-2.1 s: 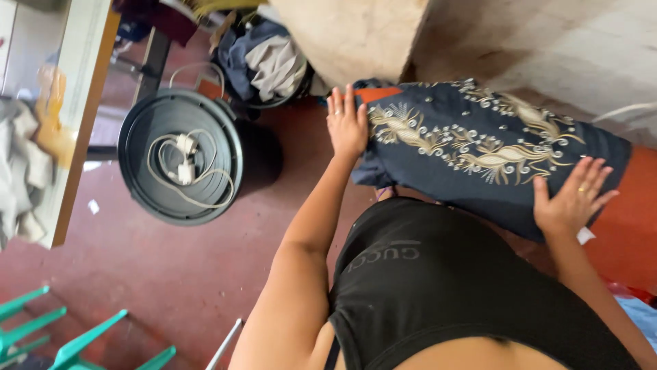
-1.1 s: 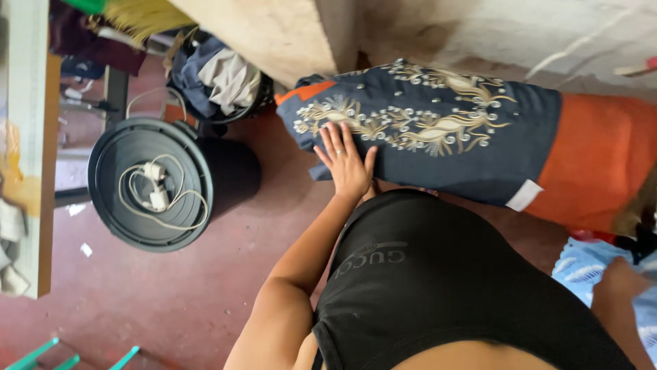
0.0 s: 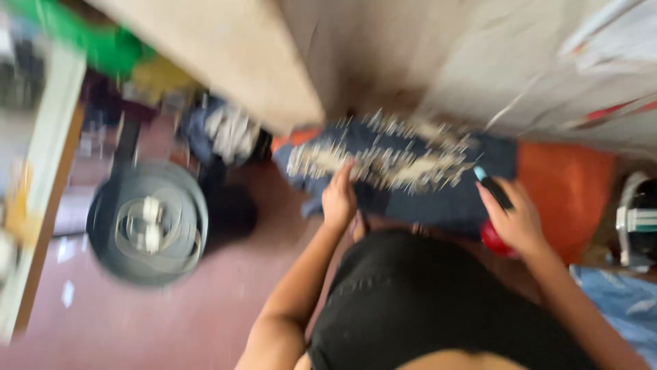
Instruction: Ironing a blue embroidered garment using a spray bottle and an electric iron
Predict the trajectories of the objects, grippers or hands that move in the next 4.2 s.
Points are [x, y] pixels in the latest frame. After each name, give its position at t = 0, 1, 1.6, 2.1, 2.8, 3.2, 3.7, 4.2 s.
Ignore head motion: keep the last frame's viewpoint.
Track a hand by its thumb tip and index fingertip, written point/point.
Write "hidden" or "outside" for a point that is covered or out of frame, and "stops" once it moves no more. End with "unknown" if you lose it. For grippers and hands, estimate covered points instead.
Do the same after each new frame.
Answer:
red spray bottle with black nozzle: [496, 218] [398, 193] [413, 210] [428, 218] [468, 241] [500, 246] [497, 257] [596, 295]
left hand: [345, 189]/[350, 165] [290, 219]/[289, 205] [300, 202]/[301, 188] [306, 199]/[308, 186] [327, 188]/[331, 172] [348, 189]/[351, 173] [392, 198]/[396, 180] [427, 204]/[415, 176]
right hand: [484, 194]/[482, 182] [371, 178]/[377, 177] [383, 189]/[387, 192] [403, 194]/[405, 194] [459, 204]/[459, 209] [500, 209]/[496, 217] [470, 227]/[474, 226] [613, 260]/[629, 259]

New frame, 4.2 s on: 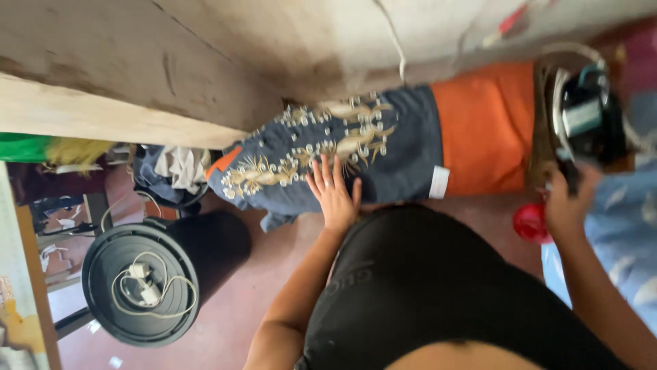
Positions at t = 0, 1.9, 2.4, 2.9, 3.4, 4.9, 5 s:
black and teal electric iron: [587, 115] [587, 115] [468, 139] [359, 160] [261, 180] [230, 191] [227, 191]
left hand: [359, 180]/[337, 158] [346, 204]/[318, 196] [357, 198]/[338, 189] [241, 212]/[235, 212] [230, 185]/[237, 188] [224, 176]/[230, 176] [226, 174]/[230, 175]

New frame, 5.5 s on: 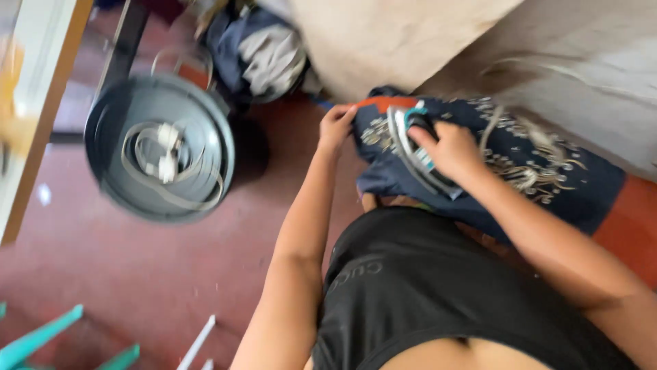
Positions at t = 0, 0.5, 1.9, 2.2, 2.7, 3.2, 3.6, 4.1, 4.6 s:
black and teal electric iron: [423, 151] [433, 158] [478, 177] [415, 134] [415, 139] [522, 194] [478, 168] [511, 180] [586, 215]
left hand: [357, 106]/[353, 107] [355, 106]/[352, 108] [353, 108]/[350, 110] [352, 106]/[349, 108] [349, 108]/[346, 109] [347, 107]/[347, 115] [390, 103]/[364, 92] [399, 106]/[370, 92] [399, 104]/[368, 91]
right hand: [406, 131]/[428, 139] [422, 141]/[441, 149] [481, 169]/[505, 183] [400, 121]/[425, 131] [403, 129]/[427, 135] [520, 192]/[538, 202] [464, 164]/[489, 173] [501, 181]/[525, 188] [580, 220]/[592, 219]

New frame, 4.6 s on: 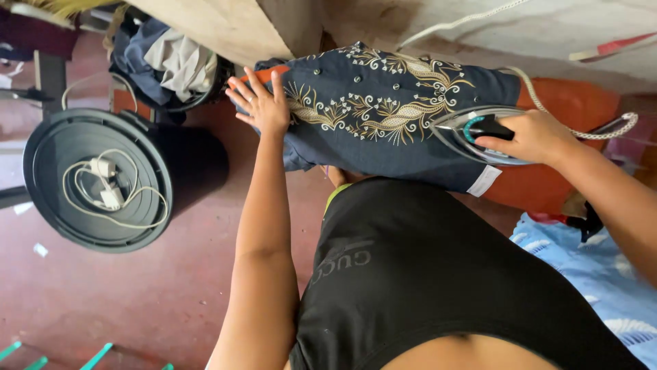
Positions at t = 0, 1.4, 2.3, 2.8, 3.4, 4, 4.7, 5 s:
black and teal electric iron: [485, 135] [474, 129] [524, 138] [518, 101] [523, 95] [513, 99] [512, 92] [531, 134]
left hand: [274, 74]/[245, 69] [273, 72]/[243, 69] [273, 76]/[243, 71] [273, 76]/[245, 69] [272, 75]/[243, 66] [341, 127]/[298, 129] [348, 127]/[305, 129] [347, 129]/[305, 132]
right hand: [477, 142]/[493, 137] [470, 132]/[490, 127] [530, 106]/[547, 137] [528, 61]/[531, 95] [528, 49]/[533, 77] [516, 61]/[525, 84] [517, 55]/[527, 81] [530, 101]/[543, 132]

